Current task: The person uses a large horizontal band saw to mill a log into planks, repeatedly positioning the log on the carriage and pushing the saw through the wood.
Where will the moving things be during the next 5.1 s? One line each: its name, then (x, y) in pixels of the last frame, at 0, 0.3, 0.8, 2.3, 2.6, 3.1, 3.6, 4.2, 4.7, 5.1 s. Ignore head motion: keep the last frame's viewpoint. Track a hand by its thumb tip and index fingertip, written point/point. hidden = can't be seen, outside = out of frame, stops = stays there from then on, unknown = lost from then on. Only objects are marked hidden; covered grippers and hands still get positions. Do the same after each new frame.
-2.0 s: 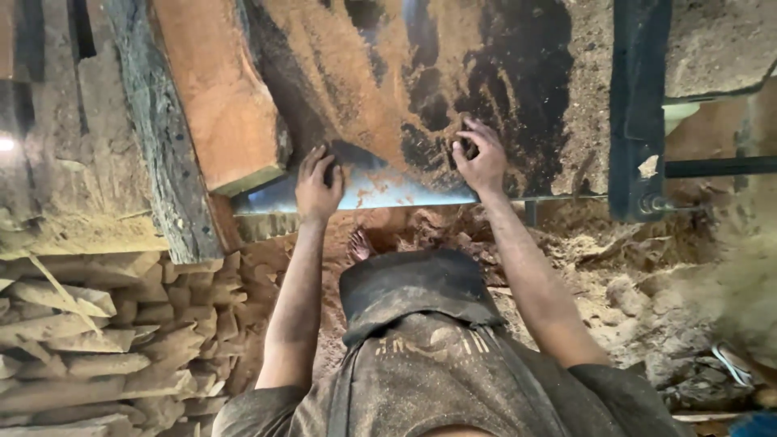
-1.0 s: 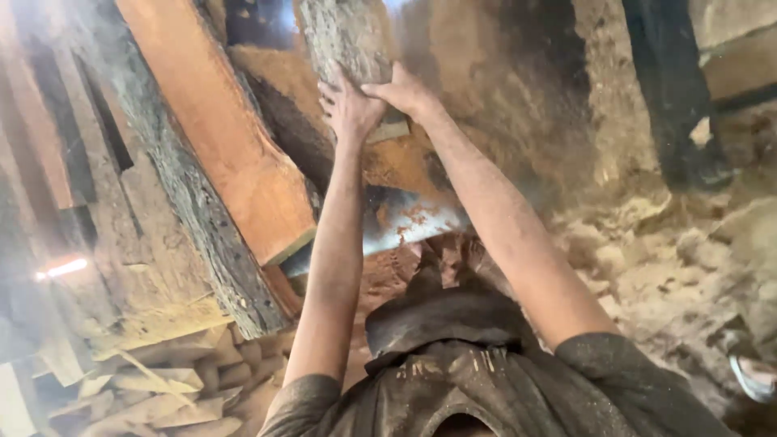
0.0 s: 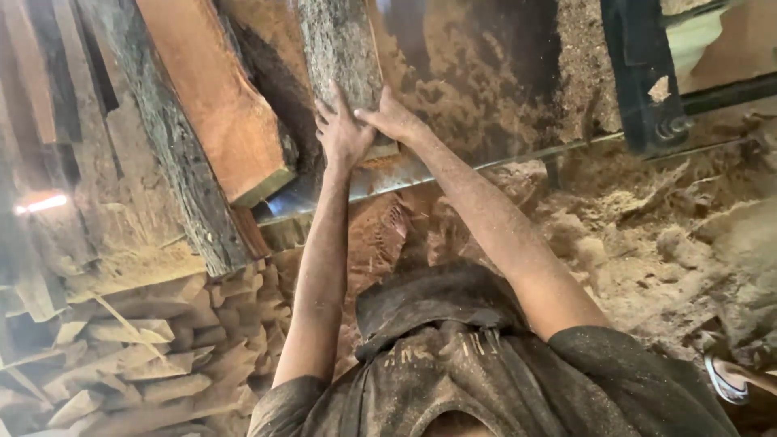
bark-covered log: (341, 67) (349, 92) (363, 130) (329, 167) (299, 100) stops
left hand: (371, 120)/(328, 80) (374, 140)/(336, 102) (388, 180)/(350, 145) (399, 281)/(380, 240) (373, 187)/(345, 139) (388, 195)/(386, 176) (401, 208)/(400, 189) (395, 202)/(393, 193) (390, 194)/(387, 186) (392, 192)/(390, 184)
right hand: (356, 115)/(386, 82) (363, 135)/(395, 104) (378, 174)/(404, 139) (385, 250)/(398, 190) (361, 149)/(376, 95) (441, 170)/(438, 151) (495, 243)/(495, 233) (488, 172)/(489, 161) (467, 150)/(473, 133) (470, 145)/(474, 129)

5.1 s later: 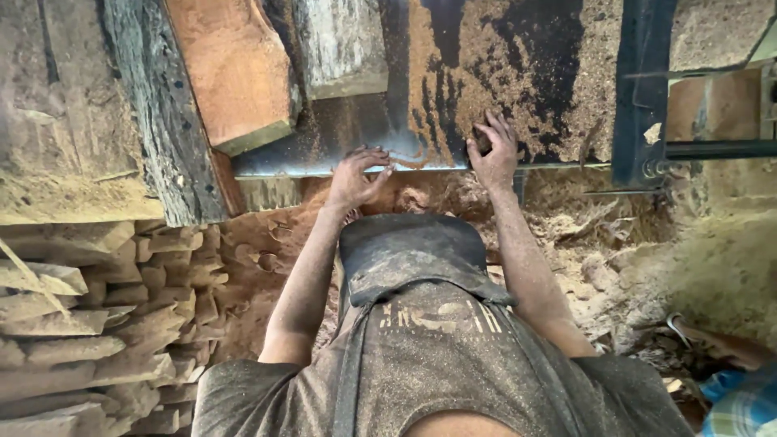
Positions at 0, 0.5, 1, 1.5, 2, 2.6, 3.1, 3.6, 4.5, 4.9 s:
left hand: (388, 172)/(385, 164) (390, 171)/(387, 164) (388, 169)/(386, 163) (389, 166)/(388, 160) (389, 167)/(386, 160) (389, 166)/(388, 160) (389, 166)/(386, 160) (367, 192)/(364, 182) (352, 198)/(351, 189) (341, 168)/(334, 165)
right hand: (470, 142)/(477, 128) (472, 142)/(478, 128) (470, 138)/(475, 123) (470, 140)/(477, 125) (469, 139)/(476, 125) (470, 139)/(477, 124) (470, 140)/(478, 127) (443, 145)/(451, 129) (436, 157)/(441, 144) (437, 153)/(442, 137)

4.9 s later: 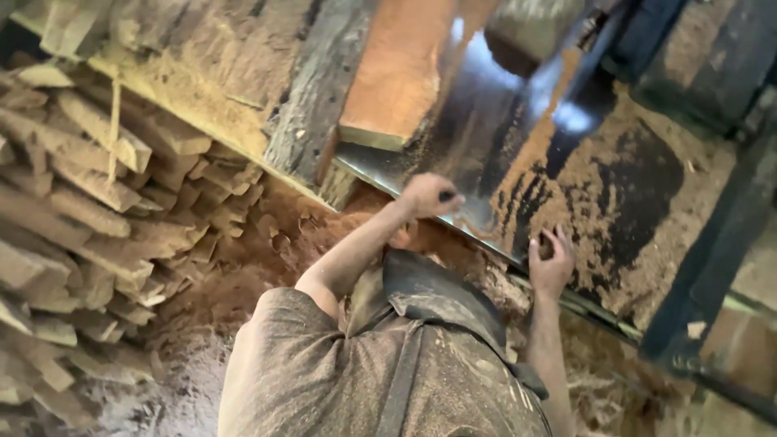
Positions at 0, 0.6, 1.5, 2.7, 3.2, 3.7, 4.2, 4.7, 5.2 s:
bark-covered log: (537, 27) (537, 27) (537, 27) (537, 27) (537, 27) (700, 84) (660, 112) (638, 152) (615, 175)
left hand: (462, 202)/(454, 197) (486, 185)/(483, 179) (492, 181)/(488, 177) (491, 175)/(491, 159) (548, 159)/(544, 131) (651, 111)/(606, 68) (609, 139)/(568, 85) (582, 173)/(544, 118) (563, 192)/(526, 140)
right hand: (534, 241)/(546, 231) (561, 233)/(576, 226) (573, 231)/(582, 223) (576, 228)/(591, 222) (577, 201)/(599, 199) (621, 125)/(633, 127) (584, 143)/(624, 129) (561, 171)/(602, 160) (543, 190)/(579, 181)

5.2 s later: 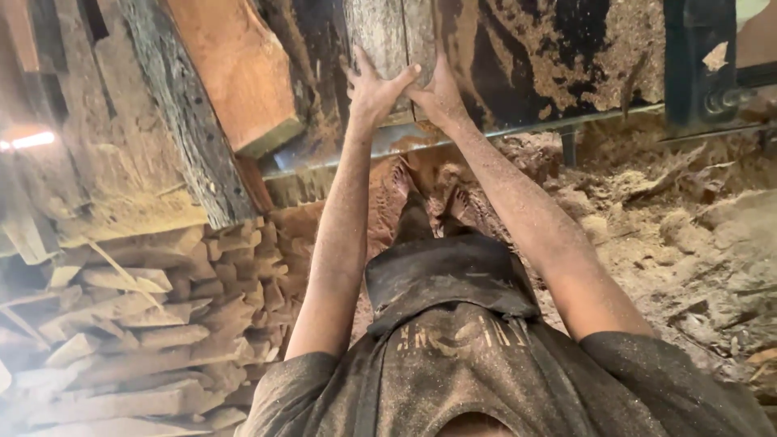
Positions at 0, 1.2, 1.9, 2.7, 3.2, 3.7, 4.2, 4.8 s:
bark-covered log: (391, 51) (412, 125) (392, 195) hidden hidden hidden hidden hidden
sawn plank with bark edge: hidden hidden (484, 180) (496, 170) (447, 139) (300, 89) (169, 103) (98, 21)
left hand: (416, 71)/(350, 46) (437, 136)/(374, 109) (436, 280)/(427, 235) (426, 141)/(396, 129) (423, 213)/(409, 184) (310, 197)/(295, 186) (101, 141)/(108, 132) (242, 81)/(155, 52)
right hand: (398, 86)/(428, 39) (415, 149)/(445, 107) (517, 254)/(494, 241) (550, 297)/(543, 285) (498, 272)/(505, 256) (324, 178)/(322, 167) (264, 187)/(261, 160) (459, 168)/(461, 152)

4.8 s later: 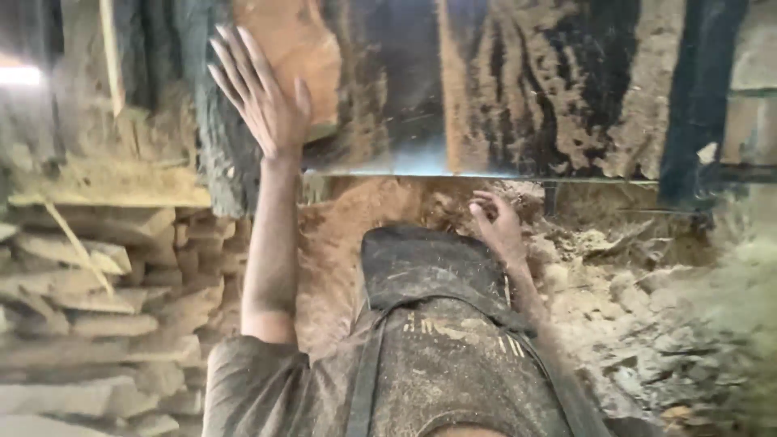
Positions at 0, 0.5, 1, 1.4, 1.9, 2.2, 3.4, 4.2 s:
bark-covered log: hidden hidden outside outside outside outside (470, 38) (455, 67)
left hand: (302, 82)/(240, 36) (424, 125)/(401, 85) (444, 57)/(426, 23) (458, 2)/outside outside outside (490, 64)/(437, 23) (484, 92)/(427, 55)
right hand: (473, 207)/(476, 193) (480, 147)/(492, 126) (473, 88)/(490, 65) (498, 5)/(510, 1) outside outside (470, 71)/(478, 66) (466, 101)/(476, 100)

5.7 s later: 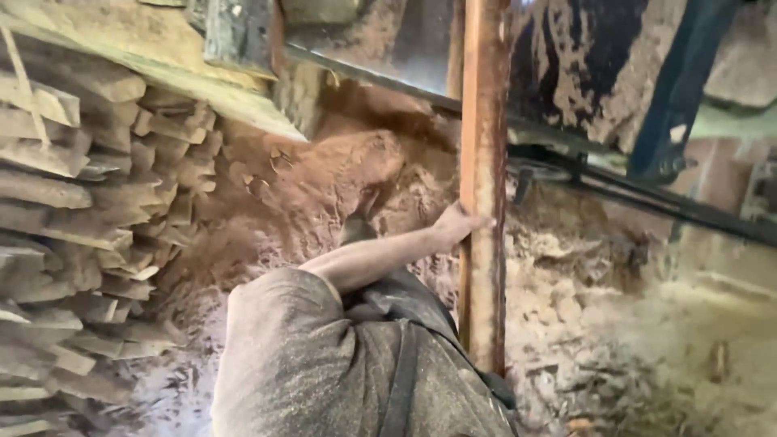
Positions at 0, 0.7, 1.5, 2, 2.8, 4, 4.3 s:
sawn plank with bark edge: (486, 182) (306, 17) outside stops
left hand: (492, 219)/(485, 205) outside (389, 53)/(385, 31) (450, 113)/(456, 91) (437, 66)/(423, 71) (446, 52)/(434, 60) (441, 54)/(428, 63)
right hand: (487, 318)/(478, 317) (331, 101)/(330, 94) (486, 187)/(485, 179) (500, 142)/(512, 128) (498, 96)/(518, 83) outside outside

